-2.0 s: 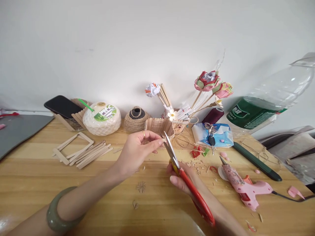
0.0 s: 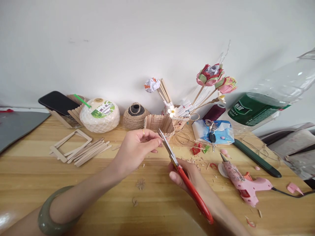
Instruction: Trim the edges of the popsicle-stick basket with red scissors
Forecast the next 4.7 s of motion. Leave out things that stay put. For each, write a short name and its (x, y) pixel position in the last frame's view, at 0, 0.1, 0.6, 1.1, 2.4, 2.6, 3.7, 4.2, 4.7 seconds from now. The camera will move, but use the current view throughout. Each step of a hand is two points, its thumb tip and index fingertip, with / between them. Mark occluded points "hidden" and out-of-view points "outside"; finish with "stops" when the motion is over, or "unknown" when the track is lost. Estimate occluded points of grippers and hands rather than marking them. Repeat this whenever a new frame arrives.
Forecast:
red and yellow scissors: (180, 170) (180, 170) (181, 170) (182, 172) (191, 161) (192, 161) (195, 160) (219, 151) (232, 155)
tiny wooden piece: (162, 140) (162, 140) (162, 140) (162, 141) (166, 144) (167, 145) hidden hidden hidden
left hand: (162, 139)/(162, 141) (162, 140)/(162, 142) (162, 140)/(162, 143) (162, 141)/(162, 144) (166, 145)/(165, 146) (168, 147)/(167, 148) (151, 155)/(151, 157) (156, 154)/(157, 157) unknown
right hand: (164, 172)/(175, 178) (166, 172)/(174, 178) (168, 171)/(179, 178) (166, 173)/(180, 178) (184, 162)/(188, 176) (184, 161)/(189, 175) (177, 160)/(188, 167) (200, 149)/(208, 164) (209, 150)/(212, 161)

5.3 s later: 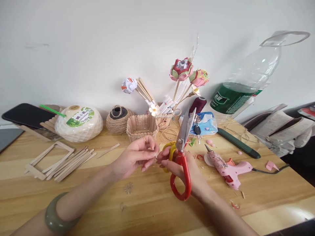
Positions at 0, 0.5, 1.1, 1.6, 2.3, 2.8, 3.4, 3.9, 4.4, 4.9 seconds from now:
red and yellow scissors: (180, 155) (182, 158) (179, 159) (183, 155) (184, 155) (182, 151) (185, 153) (184, 155) (184, 154) (193, 149)
left hand: (159, 153)/(152, 149) (156, 156)/(153, 162) (152, 158)/(154, 167) (152, 170)/(157, 167) (154, 177)/(159, 169) (152, 172)/(156, 166) (150, 171)/(157, 164) (151, 174)/(157, 166) (149, 175)/(158, 168) (112, 147)/(113, 145)
right hand: (162, 161)/(162, 157) (161, 163)/(164, 160) (160, 163)/(167, 161) (165, 157)/(166, 157) (163, 158)/(168, 158) (162, 155)/(167, 153) (164, 153)/(168, 155) (162, 154)/(168, 155) (165, 152)/(170, 154) (170, 149)/(174, 148)

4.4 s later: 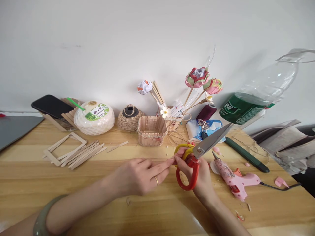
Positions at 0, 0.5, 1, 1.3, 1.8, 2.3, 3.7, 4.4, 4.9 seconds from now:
red and yellow scissors: (194, 158) (203, 154) (199, 154) (185, 162) (180, 168) (179, 168) (181, 170) (181, 166) (182, 167)
wooden popsicle stick: (117, 146) (121, 145) (122, 146) (148, 152) (165, 159) (166, 161) (156, 159) (157, 146) (158, 145)
left hand: (158, 174)/(167, 169) (122, 144)/(123, 142) (123, 146)/(124, 145) (152, 149)/(149, 147) (168, 153)/(165, 154) (169, 155)/(166, 157) (163, 154)/(163, 157) (161, 147)/(164, 148) (162, 143)/(166, 148)
right hand: (175, 154)/(179, 156) (180, 151)/(183, 151) (181, 154)/(185, 155) (171, 163)/(172, 164) (169, 172)/(163, 167) (169, 173)/(164, 168) (171, 172)/(177, 178) (170, 169)/(179, 178) (173, 170)/(167, 169)

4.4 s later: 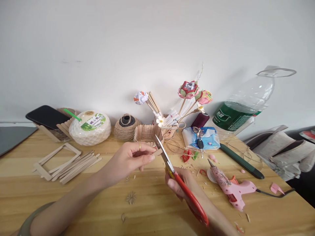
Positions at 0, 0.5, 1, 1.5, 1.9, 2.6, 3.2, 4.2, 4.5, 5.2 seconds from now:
red and yellow scissors: (176, 176) (177, 177) (177, 177) (177, 177) (178, 177) (178, 177) (177, 179) (174, 183) (172, 184) (177, 176)
wooden popsicle stick: (152, 156) (153, 155) (156, 157) (156, 157) (156, 157) (155, 157) (152, 158) (142, 152) (140, 153) (151, 148)
left hand: (155, 157)/(159, 158) (157, 153)/(161, 158) (158, 154)/(158, 174) (158, 155)/(159, 172) (158, 156)/(156, 176) (158, 155)/(151, 174) (157, 156)/(156, 160) (151, 156)/(136, 145) (149, 155)/(134, 144) (153, 148)/(157, 147)
right hand: (165, 180)/(174, 189) (168, 181)/(163, 180) (167, 182)/(162, 174) (168, 181)/(163, 178) (169, 180)/(172, 186) (167, 181)/(174, 187) (166, 184)/(170, 188) (163, 187)/(171, 190) (161, 191)/(172, 191) (169, 180)/(165, 181)

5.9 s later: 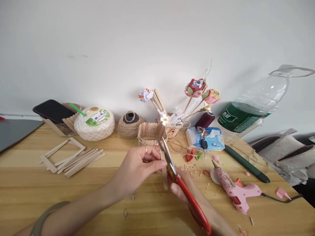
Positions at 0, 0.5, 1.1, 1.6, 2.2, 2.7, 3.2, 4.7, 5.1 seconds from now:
wooden popsicle stick: (164, 170) (165, 171) (157, 167) (153, 152) (157, 155) (156, 154) (158, 153) (159, 155) (159, 156)
left hand: (167, 162)/(161, 164) (167, 163)/(161, 165) (164, 158)/(163, 159) (161, 153)/(162, 157) (161, 153)/(162, 158) (161, 153)/(161, 160) (160, 153)/(162, 155) (162, 155)/(161, 158) (162, 155)/(161, 161)
right hand: (170, 185)/(168, 186) (169, 185)/(168, 185) (171, 184)/(168, 187) (164, 181)/(177, 181) (163, 180)/(179, 183) (163, 181)/(176, 184) (163, 178)/(179, 180) (164, 182)/(175, 179) (165, 181)/(177, 182)

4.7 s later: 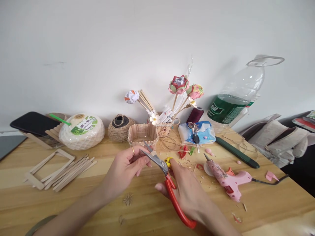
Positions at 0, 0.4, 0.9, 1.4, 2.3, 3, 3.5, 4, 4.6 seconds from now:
red and yellow scissors: (169, 179) (170, 180) (169, 179) (168, 186) (165, 181) (166, 182) (162, 177) (161, 175) (187, 172)
wooden popsicle stick: (148, 156) (147, 157) (146, 157) (144, 164) (141, 166) (140, 167) (139, 165) (139, 164) hidden
left hand: (150, 156)/(150, 158) (150, 156)/(150, 162) (148, 157)/(148, 165) (150, 160)/(149, 168) (148, 164)/(144, 169) (150, 168)/(143, 172) (147, 166)/(142, 168) (146, 166)/(140, 169) (122, 157)/(122, 158)
right hand: (155, 182)/(168, 178) (157, 181)/(169, 181) (155, 181)/(167, 183) (155, 193)/(157, 188) (156, 187)/(170, 198) (151, 182)/(162, 203) (155, 187)/(164, 193) (156, 186)/(161, 191) (177, 178)/(189, 191)

